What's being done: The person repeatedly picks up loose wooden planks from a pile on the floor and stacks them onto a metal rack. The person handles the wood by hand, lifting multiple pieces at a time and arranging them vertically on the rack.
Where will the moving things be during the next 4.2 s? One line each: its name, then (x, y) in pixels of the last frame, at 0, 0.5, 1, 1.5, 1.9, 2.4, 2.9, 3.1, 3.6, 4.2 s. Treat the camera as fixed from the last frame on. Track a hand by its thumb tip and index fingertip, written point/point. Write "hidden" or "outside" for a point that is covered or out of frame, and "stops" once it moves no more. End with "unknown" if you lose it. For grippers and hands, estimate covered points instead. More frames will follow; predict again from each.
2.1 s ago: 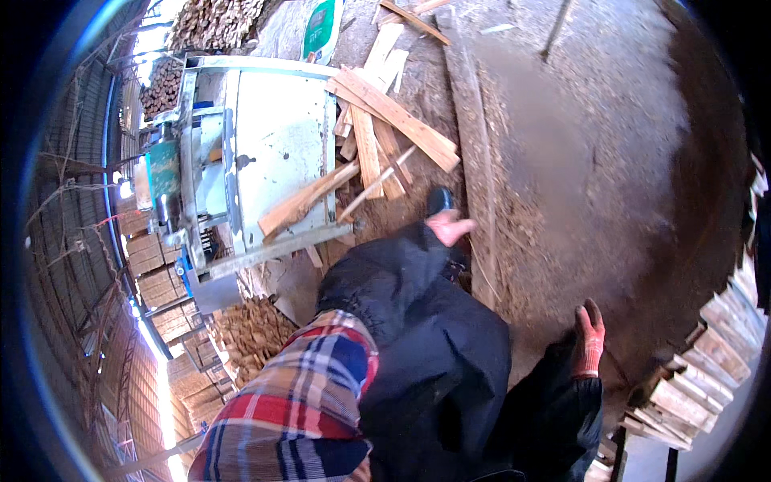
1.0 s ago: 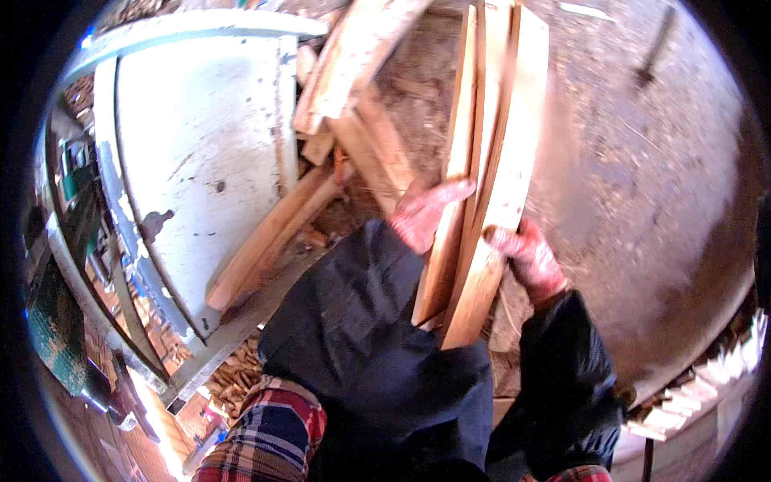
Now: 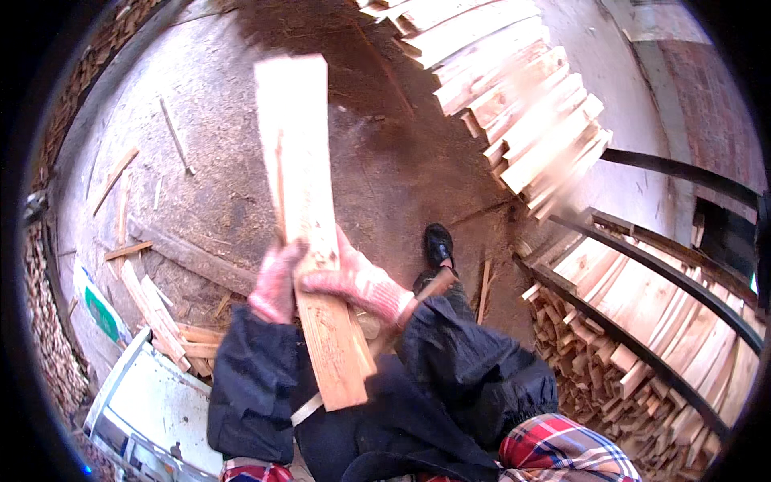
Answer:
bundle of pale wooden planks: (307, 217) (270, 275) (239, 164) (588, 114) (489, 228) hidden hidden hidden hidden hidden
bundle of wide wooden planks: (166, 328) (166, 328) (166, 328) (166, 328) (166, 328) (166, 328) (166, 328) (166, 328) (164, 339) (187, 317)
thin long wooden stick: (376, 347) (361, 375) (349, 396) (356, 263) (356, 263) (356, 263) (356, 263) (356, 263) hidden hidden
narrow wood offcut: (220, 404) (220, 404) (220, 404) (220, 404) (220, 404) (223, 390) (365, 447) hidden hidden hidden
left hand: (299, 247)/(310, 233) (257, 285)/(275, 280) (238, 185)/(231, 171) (530, 228)/(508, 185) (252, 374)/(231, 372) (242, 415)/(236, 416) (416, 446)/(413, 443) (390, 442)/(392, 440) (185, 348)/(172, 359) (196, 321)/(195, 317)
right hand: (312, 284)/(315, 226) (373, 402)/(356, 370) (413, 385)/(403, 336) (567, 172)/(558, 156) (379, 291)/(378, 282) (292, 339)/(300, 330) (301, 295)/(310, 287) (294, 287)/(299, 276) (274, 325)/(283, 315) (202, 304)/(212, 292)

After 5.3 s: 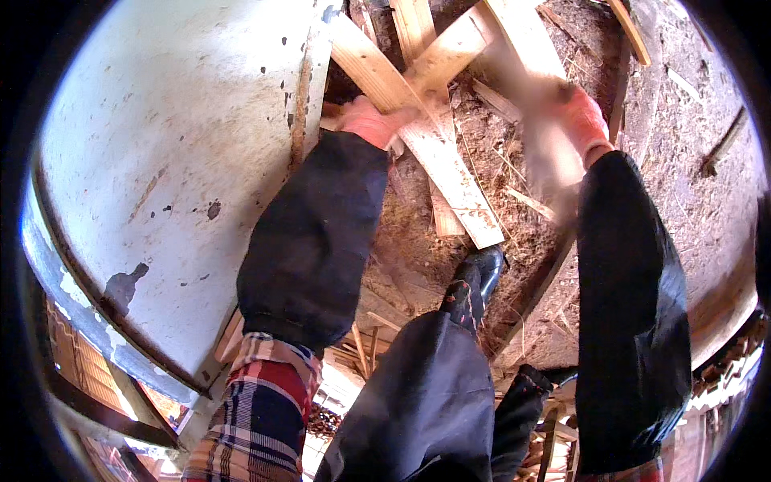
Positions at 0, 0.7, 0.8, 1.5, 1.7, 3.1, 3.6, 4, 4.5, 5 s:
bundle of wide wooden planks: (464, 108) (475, 131) (480, 131) (540, 266) (565, 353) (599, 447) (620, 469) (621, 457) (635, 424) (623, 407)
left hand: (422, 116)/(382, 109) (456, 147)/(437, 135) (462, 145)/(455, 133) (499, 321)/(511, 306) (525, 439)/(532, 424) (578, 481)/(591, 452) outside/(628, 473) (612, 481)/(634, 462) (640, 423)/(650, 401) (638, 437)/(638, 423)
right hand: (536, 106)/(560, 91) (512, 132)/(516, 123) (520, 131)/(517, 124) (592, 314)/(568, 280) (592, 441)/(581, 407) (589, 480)/(596, 450) outside/(611, 475) (607, 473)/(612, 459) (642, 426)/(631, 426) (660, 427)/(660, 421)

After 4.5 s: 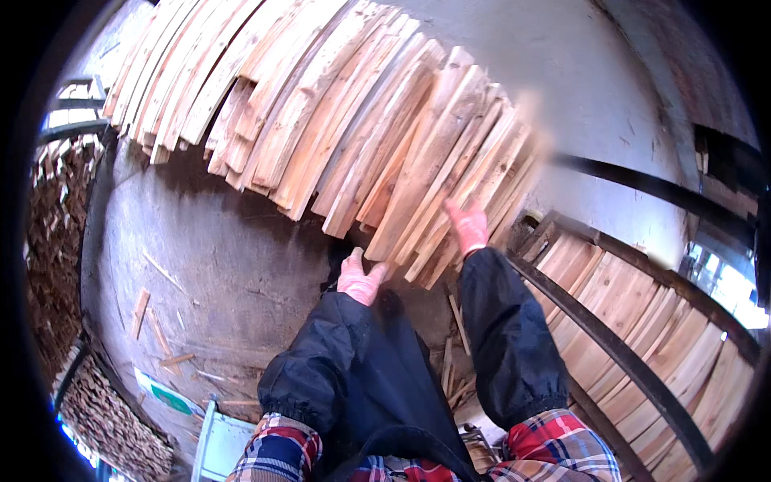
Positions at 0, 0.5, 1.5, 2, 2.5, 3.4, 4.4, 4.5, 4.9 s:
thin long wooden stick: hidden hidden (192, 384) (189, 412) (193, 385) (249, 384) (167, 340) (165, 334) (155, 349)
narrow reddish wood strip: (239, 402) (239, 402) (239, 402) (239, 402) (239, 402) (235, 395) (163, 341) (161, 336) (156, 345)
small bunch of wooden slats: (149, 325) (149, 325) (149, 325) (149, 325) (149, 325) (143, 315) (143, 292) (138, 286) (142, 298)
left hand: (384, 267)/(358, 250) (378, 297)/(368, 289) (203, 413)/(205, 406) (178, 414)/(180, 410) (195, 387)/(199, 386) (241, 382)/(248, 380) (176, 339)/(180, 338) (178, 334)/(182, 333) (170, 367)/(174, 369)
right hand: (443, 202)/(475, 195) (504, 84)/(498, 85) (244, 420)/(241, 405) (154, 351)/(150, 335) (156, 314)/(141, 314) (152, 311)/(135, 311) (146, 292)/(138, 286) (141, 293)/(137, 287) (129, 316)/(133, 304)

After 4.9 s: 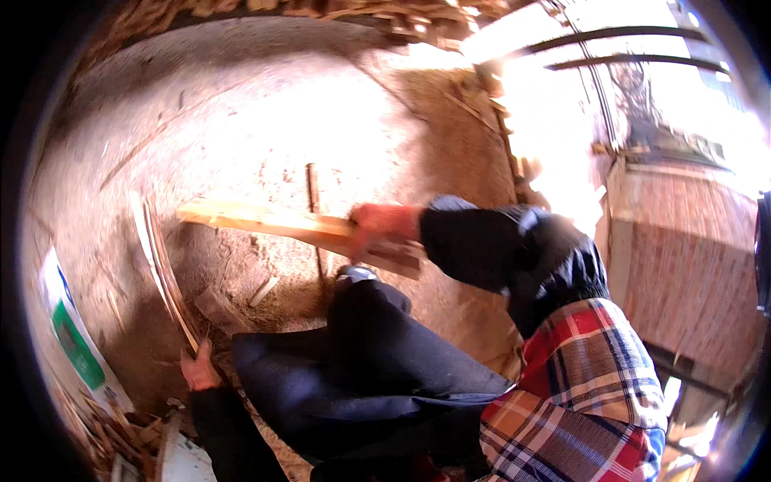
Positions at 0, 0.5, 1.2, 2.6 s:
thin long wooden stick: (169, 287) (242, 389) (381, 393) (503, 394)
narrow reddish wood strip: (176, 283) (256, 388) (379, 384) (528, 390)
small bunch of wooden slats: (307, 229) (614, 186) (541, 108) hidden
left hand: (203, 343)/(190, 343) (296, 459)/(269, 443) (441, 446)/(409, 450) (560, 404)/(537, 418)
right hand: (356, 254)/(354, 241) (661, 216)/(639, 216) (581, 206)/(574, 211) (557, 138)/(549, 121)

